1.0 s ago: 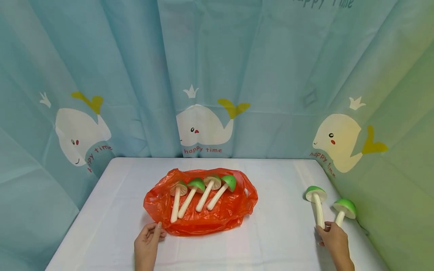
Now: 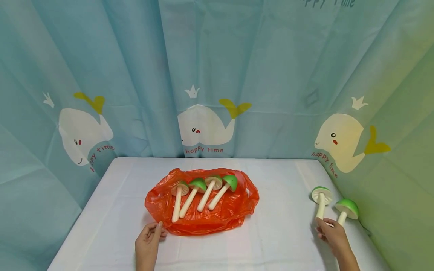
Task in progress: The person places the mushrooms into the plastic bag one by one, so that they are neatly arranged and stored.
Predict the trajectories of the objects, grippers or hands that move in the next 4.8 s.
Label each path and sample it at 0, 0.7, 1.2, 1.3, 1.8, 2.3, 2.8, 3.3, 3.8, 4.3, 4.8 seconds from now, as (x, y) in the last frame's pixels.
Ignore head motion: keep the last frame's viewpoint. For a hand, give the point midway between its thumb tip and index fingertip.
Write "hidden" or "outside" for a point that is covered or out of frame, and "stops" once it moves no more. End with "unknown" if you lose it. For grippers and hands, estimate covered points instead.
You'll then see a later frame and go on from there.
green-capped toy mushroom: (321, 201) (322, 197) (316, 193) (316, 191) (308, 188) (303, 186) (299, 185) (292, 184) (288, 182) (282, 177) (277, 174)
right hand: (320, 222) (321, 216) (317, 212) (316, 211) (309, 208) (303, 206) (299, 205) (293, 205) (290, 204) (284, 200) (280, 198)

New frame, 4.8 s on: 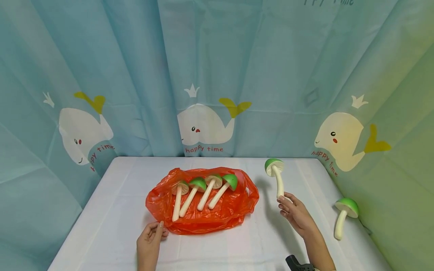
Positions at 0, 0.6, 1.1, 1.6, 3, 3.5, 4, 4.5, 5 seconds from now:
green-capped toy mushroom: (277, 173) (267, 174) (256, 174) (241, 184) (190, 198) (188, 197) (183, 215) stops
right hand: (280, 197) (273, 197) (266, 199) (255, 205) (208, 214) (207, 211) (213, 207) (226, 204) (234, 203)

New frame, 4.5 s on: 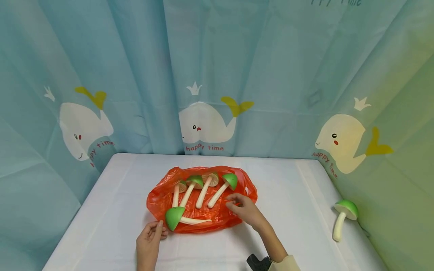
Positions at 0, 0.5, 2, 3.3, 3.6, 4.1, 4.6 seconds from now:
green-capped toy mushroom: (343, 215) (343, 215) (343, 215) (344, 216) (349, 218) (342, 213) (328, 206)
right hand: (226, 203) (234, 203) (335, 230) (340, 238) (338, 236) (339, 227) (329, 222)

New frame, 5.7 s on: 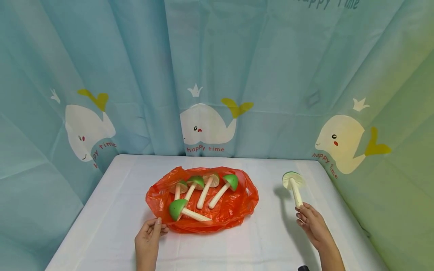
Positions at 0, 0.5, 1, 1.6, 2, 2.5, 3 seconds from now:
green-capped toy mushroom: (294, 186) (278, 180) (264, 177) (239, 183) (219, 186) (203, 190) hidden
right hand: (300, 206) (286, 201) (273, 200) (251, 205) (235, 205) (220, 205) unknown

